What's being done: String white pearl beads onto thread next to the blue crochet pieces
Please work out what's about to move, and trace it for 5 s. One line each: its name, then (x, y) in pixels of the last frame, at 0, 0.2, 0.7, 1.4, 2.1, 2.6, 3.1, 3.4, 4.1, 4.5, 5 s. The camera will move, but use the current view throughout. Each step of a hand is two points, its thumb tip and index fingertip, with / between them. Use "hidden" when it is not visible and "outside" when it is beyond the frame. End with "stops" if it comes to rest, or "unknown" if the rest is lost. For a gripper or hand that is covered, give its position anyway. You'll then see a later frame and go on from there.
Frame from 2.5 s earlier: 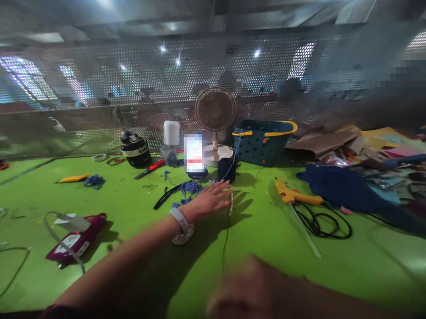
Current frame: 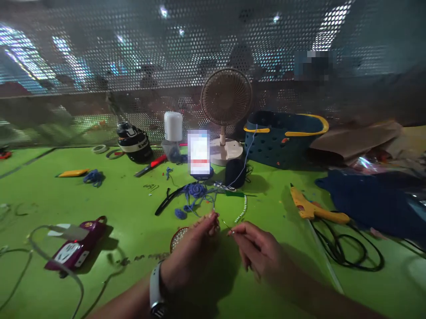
white pearl strand on thread with needle: (244, 210) (243, 208) (243, 207) (243, 207) (241, 207) (241, 210) (241, 214) (239, 213) (236, 210) (232, 213) (237, 209)
left hand: (219, 215)/(217, 224) (221, 209)/(224, 223) (219, 212)/(222, 221) (219, 216)/(220, 229) (230, 228)/(230, 231) (236, 251)/(239, 255) (240, 254)/(245, 246) unknown
right hand: (233, 234)/(229, 241) (230, 233)/(224, 240) (231, 230)/(226, 239) (232, 230)/(226, 237) (232, 232)/(225, 231) (243, 248)/(235, 243) (264, 260)/(258, 272) unknown

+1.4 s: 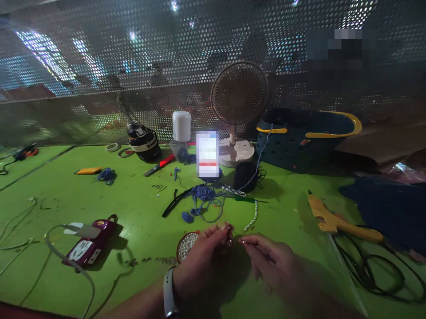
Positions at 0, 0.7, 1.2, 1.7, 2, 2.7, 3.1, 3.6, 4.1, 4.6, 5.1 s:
white pearl strand on thread with needle: (255, 217) (252, 218) (252, 221) (253, 227) (250, 224) (246, 220) (242, 223) (247, 216) (243, 223) (246, 230) (246, 228)
left hand: (228, 225)/(229, 239) (240, 242)/(240, 244) (246, 266)/(249, 271) (250, 270)/(256, 261) unknown
right hand: (242, 243)/(234, 248) (242, 245)/(234, 241) (254, 265)/(245, 258) (282, 292)/(273, 301) unknown

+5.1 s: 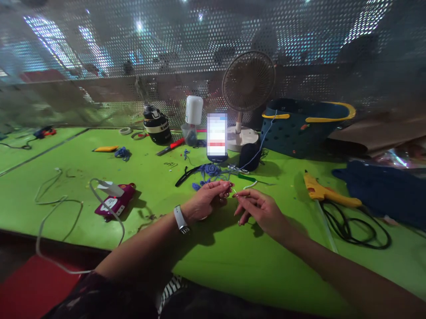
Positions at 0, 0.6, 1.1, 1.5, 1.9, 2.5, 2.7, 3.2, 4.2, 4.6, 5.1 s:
left hand: (231, 184)/(230, 187) (230, 184)/(229, 187) (231, 187)/(230, 189) (231, 187)/(230, 189) (231, 187)/(230, 189) (235, 193)/(233, 194) (235, 192)/(231, 194) (236, 192)/(234, 194) (235, 205)/(237, 207) (233, 200)/(235, 201) (238, 208)/(249, 206)
right hand: (236, 198)/(234, 199) (237, 200)/(234, 201) (238, 199)/(235, 200) (237, 200)/(235, 201) (237, 199)/(235, 202) (236, 195)/(236, 200) (236, 195)/(236, 200) (239, 195)/(237, 193) (305, 163)/(301, 168) (286, 226)/(286, 231) (289, 214)/(282, 223)

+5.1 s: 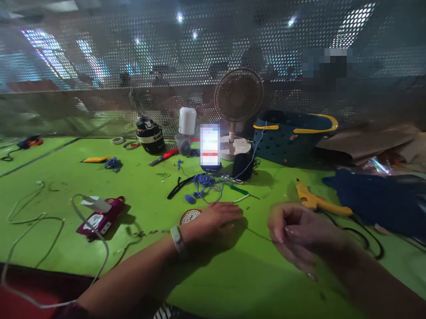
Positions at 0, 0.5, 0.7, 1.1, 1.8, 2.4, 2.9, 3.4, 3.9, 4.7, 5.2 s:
left hand: (232, 222)/(243, 219) (219, 219)/(226, 207) (197, 213)/(202, 212) (190, 217)/(194, 221) (222, 199)/(222, 207) unknown
right hand: (280, 231)/(275, 240) (281, 186)/(279, 187) (267, 198)/(264, 199) (252, 205)/(249, 208) (232, 213)/(234, 218) (230, 216)/(230, 222) (230, 217)/(230, 224) (231, 218)/(230, 224) (230, 219)/(229, 225) (231, 219)/(225, 206) (238, 218)/(234, 222)

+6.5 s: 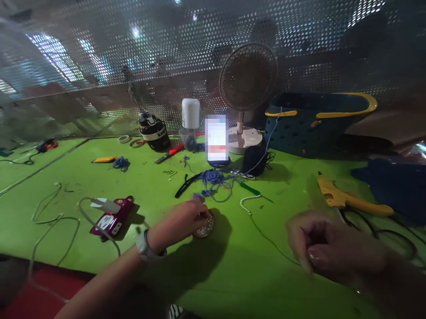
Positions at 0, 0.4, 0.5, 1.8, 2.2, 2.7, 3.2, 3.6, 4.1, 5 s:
left hand: (208, 221)/(209, 221) (216, 215)/(211, 216) (225, 205)/(220, 211) (238, 202)/(235, 209) (239, 202)/(235, 210) (248, 216)/(246, 217) (247, 221)/(252, 224) (245, 224)/(251, 226) (233, 221)/(236, 213) (218, 214)/(214, 216)
right hand: (305, 255)/(305, 268) (265, 232)/(259, 238) (253, 222)/(245, 222) (245, 219)/(243, 224) (245, 218)/(244, 225) (246, 228)/(239, 204) (249, 215)/(240, 216) (307, 196)/(302, 217) (338, 197)/(335, 218) (274, 207)/(269, 215)

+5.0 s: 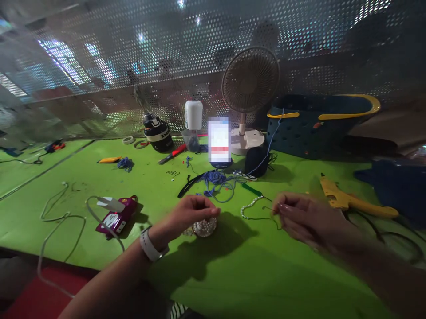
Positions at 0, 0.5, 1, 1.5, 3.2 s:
left hand: (221, 213)/(217, 216) (240, 200)/(241, 206) (237, 198)/(236, 208) (237, 201)/(236, 211) unknown
right hand: (276, 207)/(271, 214) (249, 218)/(249, 222) (248, 221)/(247, 224) stops

